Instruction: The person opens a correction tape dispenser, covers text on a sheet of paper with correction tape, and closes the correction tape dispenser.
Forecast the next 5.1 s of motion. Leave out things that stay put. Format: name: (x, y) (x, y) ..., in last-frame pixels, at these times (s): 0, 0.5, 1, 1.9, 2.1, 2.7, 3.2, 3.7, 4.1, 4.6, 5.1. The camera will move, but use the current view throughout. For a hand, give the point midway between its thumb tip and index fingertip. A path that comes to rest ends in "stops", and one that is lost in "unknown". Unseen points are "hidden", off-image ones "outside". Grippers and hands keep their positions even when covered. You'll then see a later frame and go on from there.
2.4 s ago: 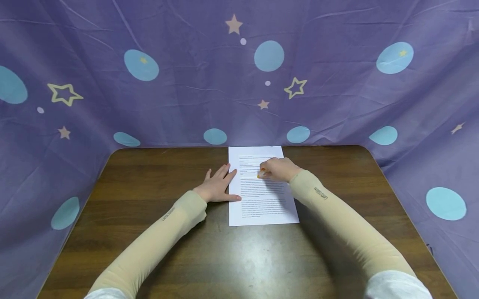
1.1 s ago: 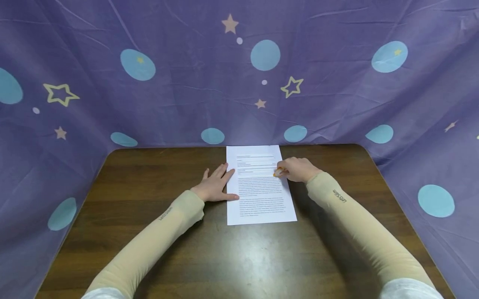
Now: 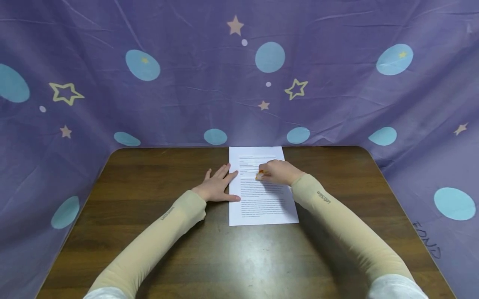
orange correction tape dispenser: (260, 174) (257, 175) (258, 175) (266, 175) (269, 175) (278, 174) (286, 174) (286, 174) (276, 175) (266, 178) (265, 178)
right hand: (255, 179) (252, 179) (255, 179) (263, 178) (266, 179) (275, 178) (282, 177) (282, 178) (272, 179) (260, 183) (261, 182)

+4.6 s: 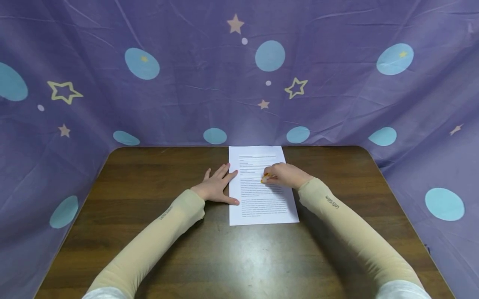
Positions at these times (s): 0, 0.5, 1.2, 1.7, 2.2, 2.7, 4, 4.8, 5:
orange correction tape dispenser: (266, 178) (265, 178) (270, 177) (281, 177) (287, 177) (288, 177) (267, 179) (274, 179) (279, 178)
right hand: (260, 183) (260, 182) (267, 181) (276, 182) (282, 181) (283, 181) (261, 183) (270, 181) (274, 182)

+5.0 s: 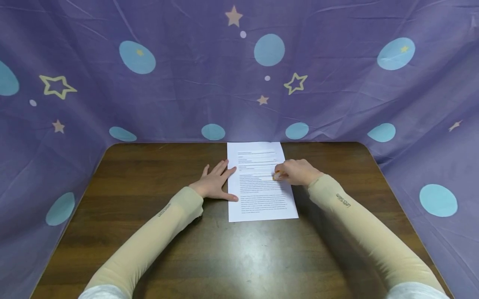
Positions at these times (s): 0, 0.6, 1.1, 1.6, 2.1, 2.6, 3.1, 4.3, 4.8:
orange correction tape dispenser: (278, 175) (286, 175) (284, 175) (265, 177) (252, 177) (249, 177) (250, 178) (266, 177) (278, 176)
right hand: (273, 179) (281, 179) (279, 179) (260, 180) (247, 180) (245, 179) (245, 181) (263, 181) (274, 181)

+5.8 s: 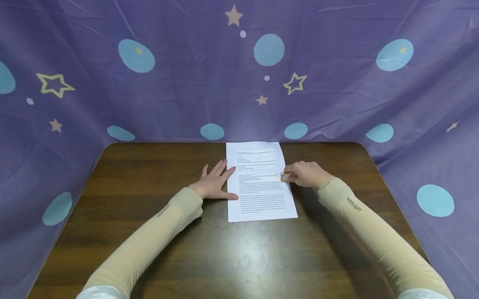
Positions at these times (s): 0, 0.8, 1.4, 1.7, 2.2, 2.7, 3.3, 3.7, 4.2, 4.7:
orange correction tape dispenser: (286, 176) (277, 176) (266, 182) (264, 183) (263, 184) (263, 185) (256, 184) (256, 185) (258, 185) (263, 185)
right hand: (282, 180) (274, 180) (262, 186) (260, 187) (259, 189) (258, 188) (251, 188) (252, 188) (254, 188) (259, 187)

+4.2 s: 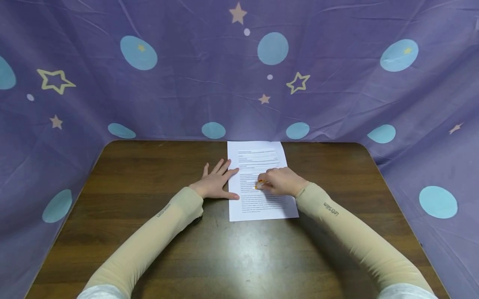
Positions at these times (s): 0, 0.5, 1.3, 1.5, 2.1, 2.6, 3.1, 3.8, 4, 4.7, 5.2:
orange correction tape dispenser: (260, 184) (265, 184) (273, 184) (276, 183) (281, 183) (286, 183) (290, 183) (273, 183) (261, 184) (246, 186) (245, 187)
right hand: (255, 187) (261, 187) (270, 187) (273, 186) (278, 185) (283, 185) (287, 184) (269, 187) (257, 187) (242, 189) (242, 190)

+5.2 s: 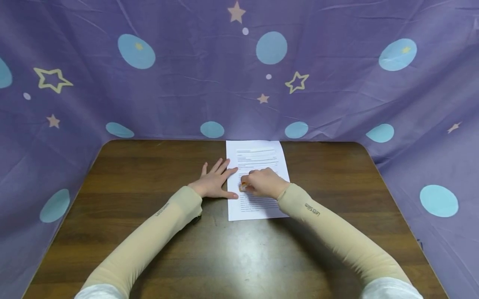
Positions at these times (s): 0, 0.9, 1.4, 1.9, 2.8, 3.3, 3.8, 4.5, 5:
orange correction tape dispenser: (243, 186) (248, 186) (254, 185) (261, 185) (272, 185) (279, 183) (280, 183) (273, 185) (279, 183)
right hand: (240, 189) (246, 189) (251, 189) (257, 189) (269, 187) (278, 185) (276, 186) (269, 188) (276, 186)

